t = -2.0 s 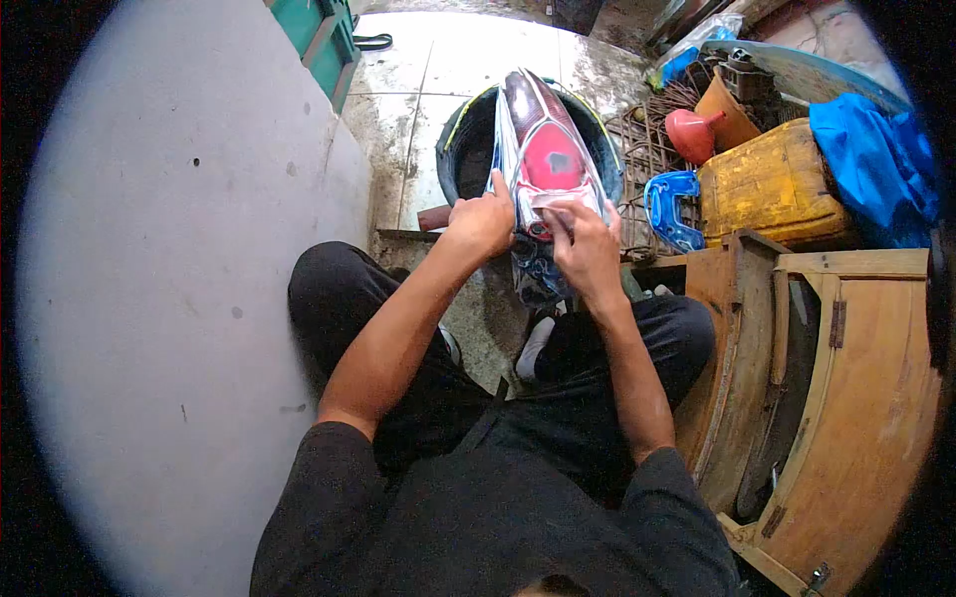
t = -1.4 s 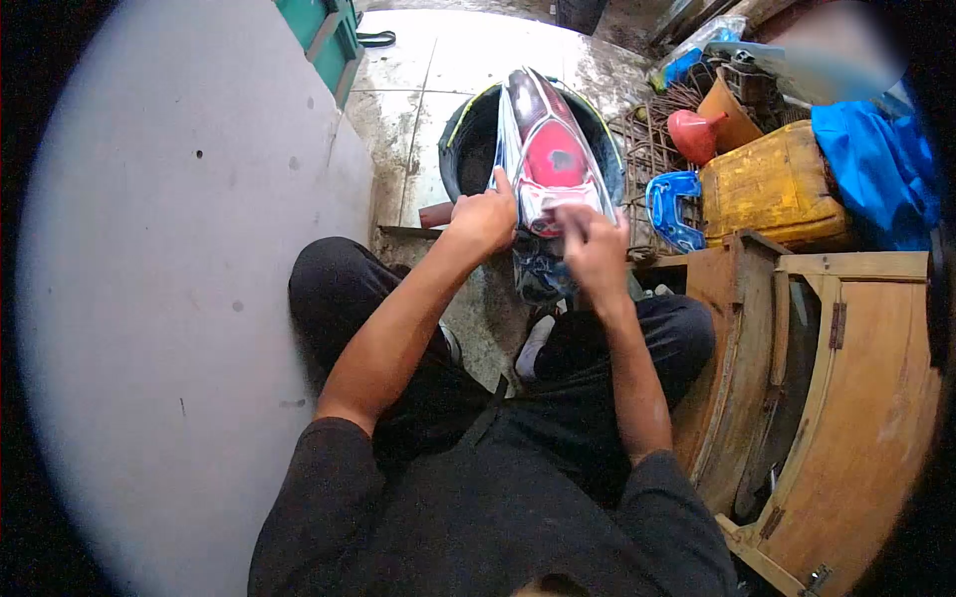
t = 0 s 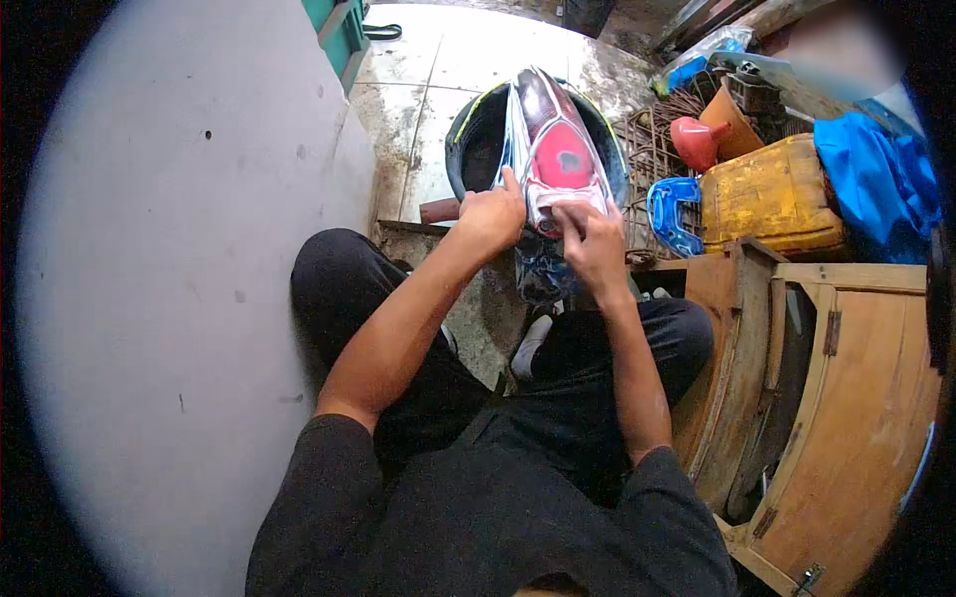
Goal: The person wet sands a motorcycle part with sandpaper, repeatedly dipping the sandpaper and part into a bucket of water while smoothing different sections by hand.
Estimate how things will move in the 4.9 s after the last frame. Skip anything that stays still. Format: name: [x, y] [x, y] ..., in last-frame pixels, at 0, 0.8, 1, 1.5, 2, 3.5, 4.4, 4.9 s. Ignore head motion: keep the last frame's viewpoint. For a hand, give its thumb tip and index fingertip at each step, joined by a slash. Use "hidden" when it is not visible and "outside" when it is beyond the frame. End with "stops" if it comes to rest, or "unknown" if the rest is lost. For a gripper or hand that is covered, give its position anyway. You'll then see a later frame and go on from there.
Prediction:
folded reddish-brown sandpaper: [568, 206] [562, 220] [583, 206] [580, 206] [560, 210] [613, 216] [607, 210] [618, 211]
right hand: [562, 211]/[557, 205] [560, 223]/[554, 220] [568, 213]/[564, 211] [571, 214]/[568, 206] [548, 214]/[544, 207] [610, 209]/[605, 204] [593, 203]/[600, 186] [614, 205]/[608, 199]

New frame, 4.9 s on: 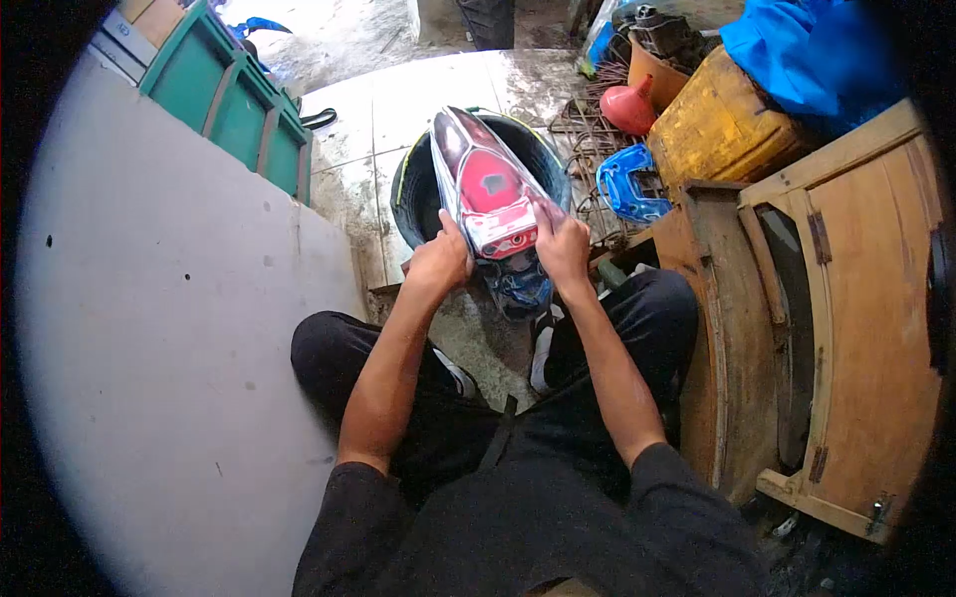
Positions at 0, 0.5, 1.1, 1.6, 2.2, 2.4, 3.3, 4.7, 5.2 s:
folded reddish-brown sandpaper: [548, 212] [548, 214] [559, 238] [555, 237] [543, 220] [551, 233] [541, 223] [537, 227] [538, 230]
right hand: [540, 208]/[536, 204] [538, 209]/[543, 203] [551, 230]/[550, 225] [547, 225]/[546, 223] [534, 214]/[535, 211] [540, 224]/[543, 225] [536, 220]/[538, 217] [534, 221]/[529, 210] [533, 229]/[528, 216]

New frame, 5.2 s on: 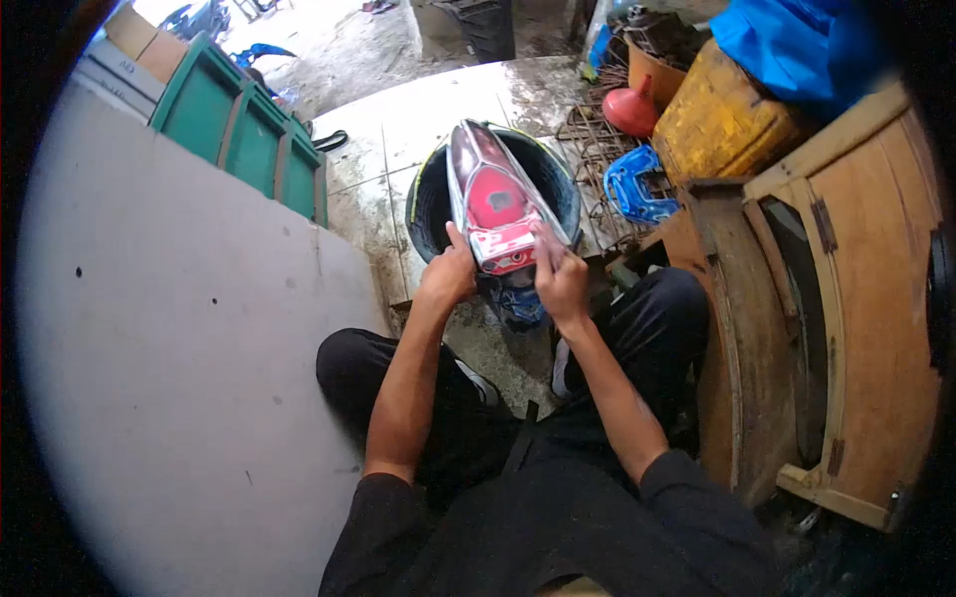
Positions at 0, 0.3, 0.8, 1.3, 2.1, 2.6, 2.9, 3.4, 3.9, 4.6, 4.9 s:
motorcycle tail light with blue fender: [502, 227] [497, 225] [498, 223] [516, 216] [521, 199] [511, 170] [516, 163] stops
folded reddish-brown sandpaper: [547, 240] [529, 211] [432, 188] [433, 186] [459, 205] [470, 227] [466, 206] [456, 161] [486, 138] [473, 188] [469, 202]
left hand: [467, 273]/[443, 225] [475, 249]/[438, 202] [444, 192]/[440, 187] [438, 191]/[428, 191] [466, 202]/[458, 211] [460, 212]/[454, 216] [460, 227]/[461, 232] [444, 159]/[447, 150] [499, 139]/[493, 133] [469, 231]/[469, 235] [460, 196]/[471, 191]
right hand: [541, 240]/[537, 227] [527, 212]/[521, 205] [586, 221]/[586, 220] [592, 296]/[567, 291] [634, 139]/[617, 159] [575, 103]/[563, 119] [582, 102]/[571, 116] [589, 106]/[578, 122] [588, 100]/[573, 119] stops

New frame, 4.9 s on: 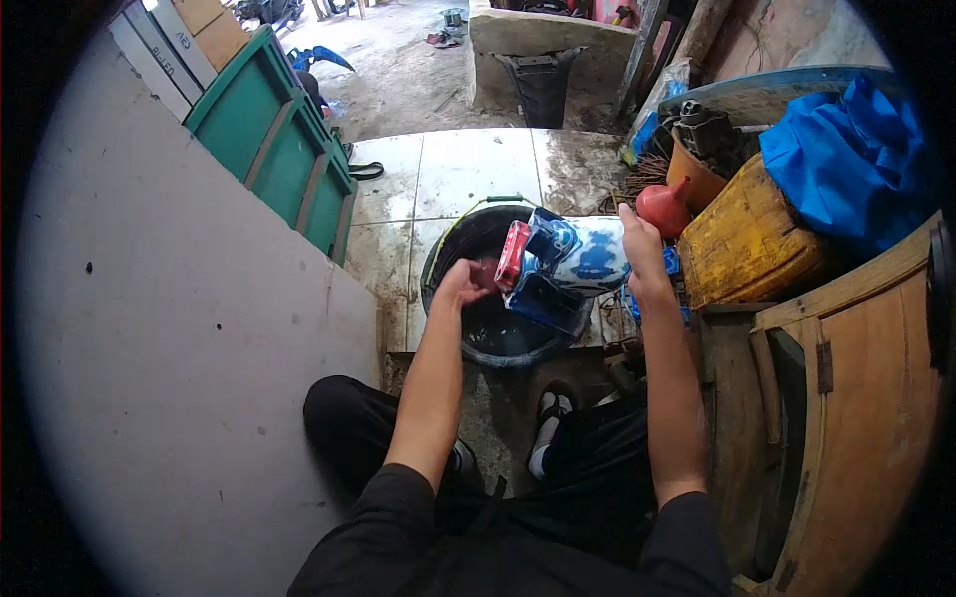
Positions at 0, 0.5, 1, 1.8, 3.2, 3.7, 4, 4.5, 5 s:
folded reddish-brown sandpaper: [487, 273] [523, 217] [472, 265] [484, 290] hidden [490, 228] [518, 234] [500, 252] [490, 263]
left hand: [479, 265]/[491, 262] [523, 210]/[523, 216] [469, 248]/[462, 249] [480, 284]/[473, 291] [479, 304]/[477, 303] [470, 243]/[482, 235] [499, 252]/[498, 241] [485, 293]/[474, 296] [478, 268]/[485, 265]

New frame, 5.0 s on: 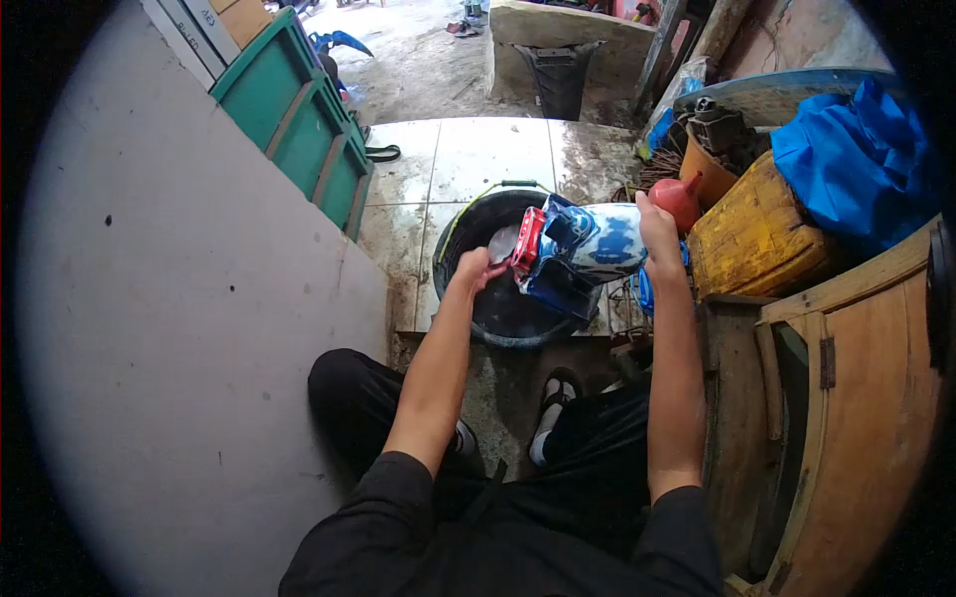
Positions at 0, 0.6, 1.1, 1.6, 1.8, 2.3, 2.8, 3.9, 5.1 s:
folded reddish-brown sandpaper: [502, 246] [530, 213] [468, 285] [498, 263] [497, 229] [529, 222] hidden [506, 229] [494, 244]
left hand: [490, 251]/[498, 248] [517, 221]/[517, 215] [492, 281]/[484, 281] [482, 258]/[491, 254] [474, 229]/[486, 220] [507, 229]/[510, 219] [513, 277]/[504, 277] [506, 244]/[508, 252] [498, 259]/[493, 238]

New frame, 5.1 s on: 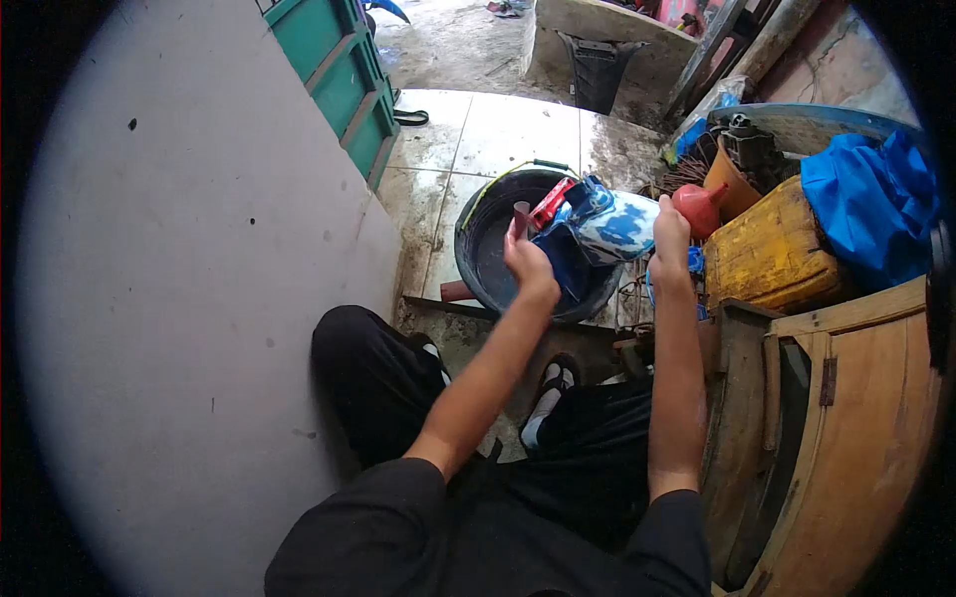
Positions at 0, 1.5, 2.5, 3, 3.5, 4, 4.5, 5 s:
motorcycle tail light with blue fender: [583, 227] [589, 237] [592, 236] [585, 241] [641, 241] [638, 193] [547, 239] [550, 243]
folded reddish-brown sandpaper: [520, 218] [547, 200] [542, 207] [533, 211] [511, 221] [501, 204] [488, 203] [492, 216]
left hand: [522, 232]/[519, 212] [541, 211]/[551, 203] [536, 220]/[545, 208] [528, 216]/[533, 208] [501, 237]/[511, 231] [485, 213]/[496, 208] [473, 213]/[483, 203] [485, 227]/[488, 222]
right hand: [666, 196]/[647, 204] [662, 195]/[653, 204] [671, 192]/[662, 199] [657, 203]/[649, 215] [771, 246]/[747, 242] [720, 314]/[702, 281] [576, 340]/[565, 320] [558, 355]/[550, 340]

